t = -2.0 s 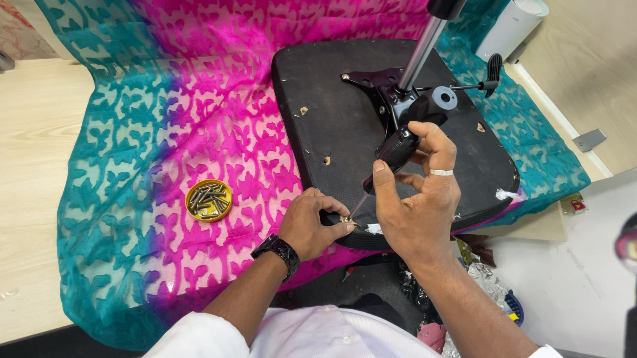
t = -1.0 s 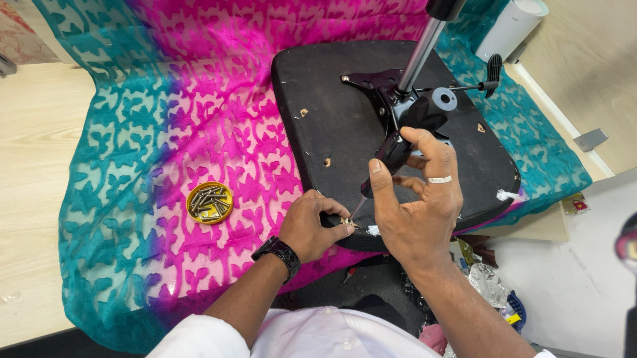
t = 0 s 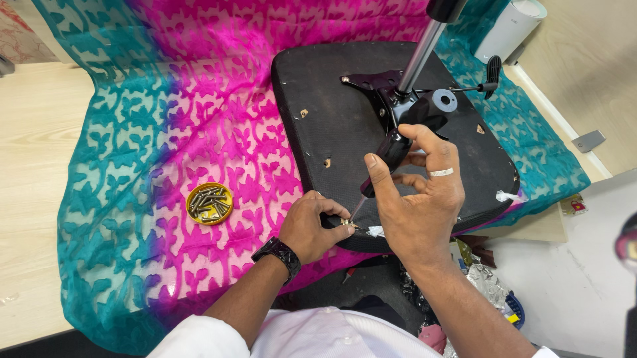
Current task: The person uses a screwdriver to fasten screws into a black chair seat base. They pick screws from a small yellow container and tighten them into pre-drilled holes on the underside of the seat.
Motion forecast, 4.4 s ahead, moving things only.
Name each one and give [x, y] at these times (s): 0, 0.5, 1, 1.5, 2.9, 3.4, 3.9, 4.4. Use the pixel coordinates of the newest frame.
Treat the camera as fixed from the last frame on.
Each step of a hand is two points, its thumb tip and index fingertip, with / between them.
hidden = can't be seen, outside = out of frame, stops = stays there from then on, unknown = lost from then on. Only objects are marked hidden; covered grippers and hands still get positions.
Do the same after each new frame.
black-handled screwdriver: [386, 163] [386, 166] [386, 165] [390, 168] [394, 174] [399, 182] [390, 173] [380, 173]
right hand: [374, 159]/[399, 130] [371, 164]/[400, 135] [380, 164]/[406, 132] [376, 163]/[408, 137] [387, 173]/[408, 139] [389, 187]/[418, 151] [378, 178]/[409, 141] [373, 169]/[396, 138]

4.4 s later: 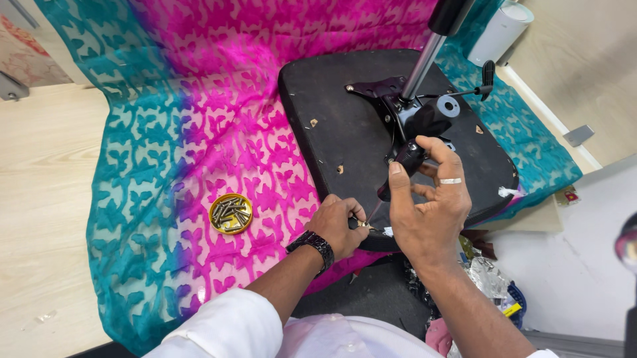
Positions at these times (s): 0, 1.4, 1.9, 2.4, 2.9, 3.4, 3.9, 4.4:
black-handled screwdriver: [400, 170] [406, 178] [412, 176] [411, 175] [415, 172] stops
right hand: [394, 166]/[417, 138] [391, 182]/[417, 151] [397, 177]/[429, 150] [396, 167]/[421, 153] [403, 164]/[432, 152] [408, 170]/[435, 153] [405, 172]/[428, 151] [410, 164]/[431, 146]

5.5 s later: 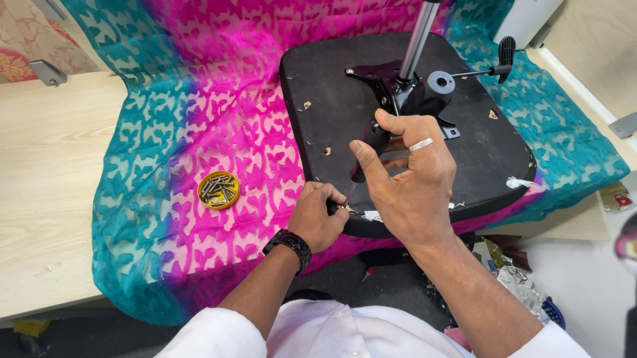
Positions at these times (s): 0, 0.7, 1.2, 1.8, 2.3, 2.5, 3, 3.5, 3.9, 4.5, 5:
black-handled screwdriver: [370, 146] [367, 159] [362, 160] [370, 156] [365, 153] [373, 149] [364, 149] [365, 155] [366, 159] [366, 165] [390, 146]
right hand: [355, 144]/[376, 116] [353, 154]/[370, 129] [350, 157]/[366, 132] [353, 151]/[376, 126] [355, 148]/[369, 122] [365, 145]/[383, 119] [352, 148]/[369, 121] [351, 152]/[375, 132] [356, 160]/[372, 136] [350, 160]/[374, 145] [391, 123]/[426, 105]

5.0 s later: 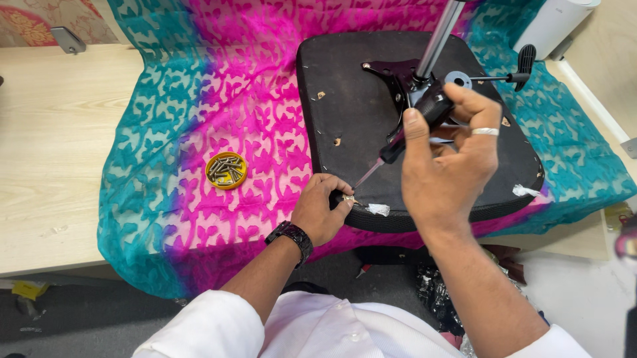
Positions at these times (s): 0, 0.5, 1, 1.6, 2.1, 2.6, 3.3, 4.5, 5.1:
black-handled screwdriver: [406, 132] [397, 180] [371, 170] [372, 168] [364, 166] [357, 160] [364, 163] [253, 175] [258, 161]
left hand: [350, 203]/[348, 196] [349, 203]/[347, 194] [352, 203]/[349, 194] [342, 201]/[341, 199] [222, 176]/[221, 168] [229, 171]/[221, 175] [239, 171]/[232, 169] [205, 170]/[197, 186] [211, 186]/[205, 193]
right hand: [410, 109]/[447, 93] [419, 134]/[415, 124] [355, 177]/[371, 159] [354, 174]/[373, 162] [352, 171]/[365, 157] [346, 163]/[360, 151] [354, 166]/[373, 157] [237, 185]/[258, 177] [246, 172]/[264, 160]

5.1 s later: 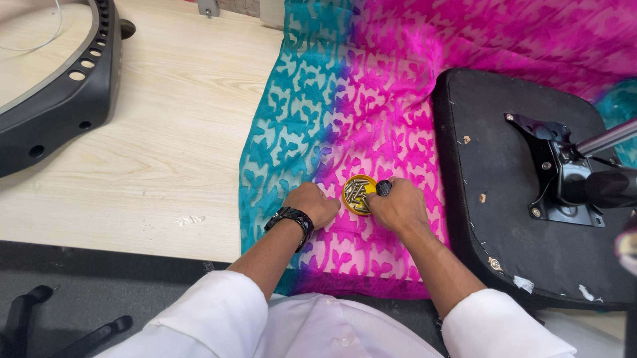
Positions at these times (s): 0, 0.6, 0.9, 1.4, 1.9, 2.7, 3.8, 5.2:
black-handled screwdriver: [384, 189] [398, 190] [400, 185] [373, 188] [371, 189] [362, 180] [450, 201] [515, 196]
small metal washer: hidden hidden hidden hidden hidden hidden [413, 172] [475, 167]
left hand: [336, 203]/[321, 206] [350, 200]/[344, 204] [333, 190]/[330, 194] [341, 200]/[336, 204] [348, 204]/[341, 209] [345, 202]/[344, 206] [411, 171]/[405, 183] [450, 152]/[450, 148]
right hand: [372, 198]/[387, 188] [392, 204]/[397, 195] [387, 196]/[397, 184] [365, 201]/[366, 183] [363, 201]/[368, 183] [356, 188]/[359, 181] [418, 175]/[416, 172] [479, 167]/[489, 174]

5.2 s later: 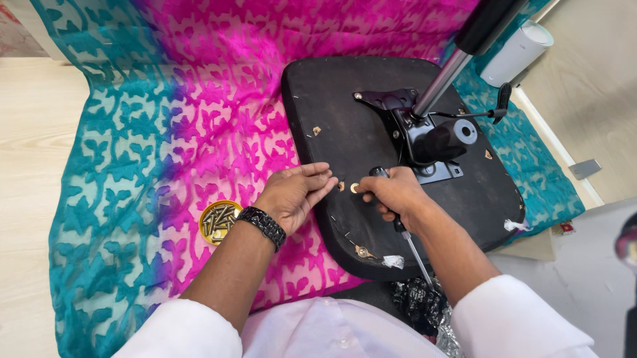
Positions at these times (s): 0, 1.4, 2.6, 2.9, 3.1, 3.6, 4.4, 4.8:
black-handled screwdriver: [396, 215] [392, 182] [391, 184] [368, 142] [366, 140] [360, 130] [358, 223] [360, 226]
small metal washer: [354, 188] [353, 146] [353, 148] [352, 147] [348, 154] [336, 171] [314, 204] [316, 206]
metal screw: hidden [338, 181] [323, 178] [313, 182] [292, 191] [249, 222] hidden hidden
left hand: [323, 176]/[328, 168] [334, 170]/[341, 173] [325, 180]/[323, 174] [316, 184]/[314, 178] [296, 191]/[293, 186] [251, 221]/[248, 218] [238, 238]/[224, 235] [223, 226]/[223, 220]
right hand: [359, 187]/[368, 193] [355, 148]/[370, 157] [360, 150]/[368, 157] [355, 147]/[365, 135] [354, 146]/[359, 129] [352, 147]/[357, 133] [318, 205]/[315, 198] [319, 206]/[318, 196]

